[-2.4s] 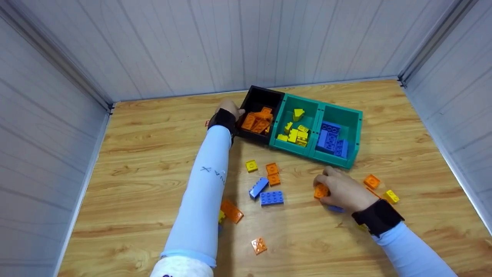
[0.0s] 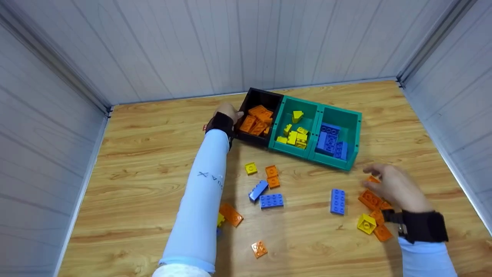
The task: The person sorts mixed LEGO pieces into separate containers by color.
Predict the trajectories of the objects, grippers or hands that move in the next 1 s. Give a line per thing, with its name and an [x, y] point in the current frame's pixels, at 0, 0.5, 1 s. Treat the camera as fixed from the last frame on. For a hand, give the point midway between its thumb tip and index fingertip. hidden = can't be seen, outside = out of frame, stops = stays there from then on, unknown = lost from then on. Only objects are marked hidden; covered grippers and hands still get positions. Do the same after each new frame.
orange flat piece: [369, 200] [367, 198] [351, 160]
right hand: [359, 178] [360, 199] [342, 159]

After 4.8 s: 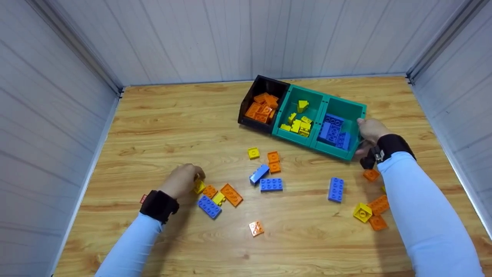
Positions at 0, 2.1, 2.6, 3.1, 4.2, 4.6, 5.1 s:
yellow square brick: [199, 185] [307, 120] stops
yellow square plate: [254, 153] [254, 153] [255, 151] [262, 149] [283, 127] [289, 120] [289, 120]
left hand: [198, 179] [271, 137] [254, 151] [259, 150] [290, 120] [269, 154] [260, 172]

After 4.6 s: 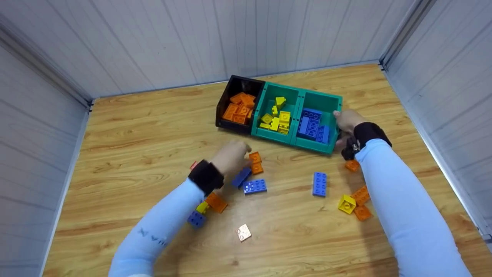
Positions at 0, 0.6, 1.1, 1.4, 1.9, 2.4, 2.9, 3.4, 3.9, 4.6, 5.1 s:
blue rectangular brick: [241, 177] [246, 174] [255, 158] [297, 134] [323, 113] [328, 117] stops
blue rectangular brick: [319, 184] [319, 184] [319, 184] [319, 184] [319, 184] [319, 184] [319, 184] [324, 186] [322, 187] [325, 128] [323, 130]
left hand: [250, 155] [243, 174] [253, 162] [294, 135] [318, 119] [321, 119] [323, 185] [322, 189] [321, 182] [324, 126] [317, 129]

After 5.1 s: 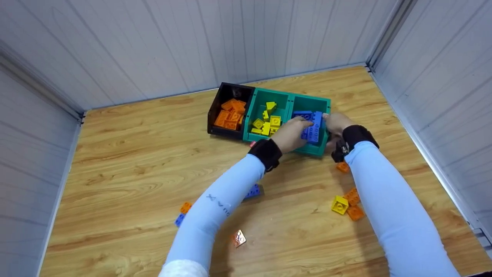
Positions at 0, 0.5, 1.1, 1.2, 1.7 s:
blue rectangular brick: [254, 191] [254, 191] [254, 190] [256, 190] [299, 130]
left hand: [307, 132] [264, 179] [251, 191] [253, 189] [296, 132]

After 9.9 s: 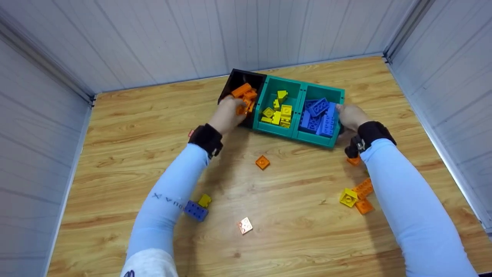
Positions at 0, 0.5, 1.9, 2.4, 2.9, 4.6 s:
orange square plate: [241, 109] [246, 98] hidden hidden hidden hidden
orange square plate: [262, 162] [262, 162] [262, 162] [238, 104] hidden hidden
small orange square brick: [354, 161] [354, 161] [354, 161] [354, 161] [354, 161] [325, 119]
left hand: [244, 112] [245, 99] [264, 162] [242, 104] [229, 89] [223, 97]

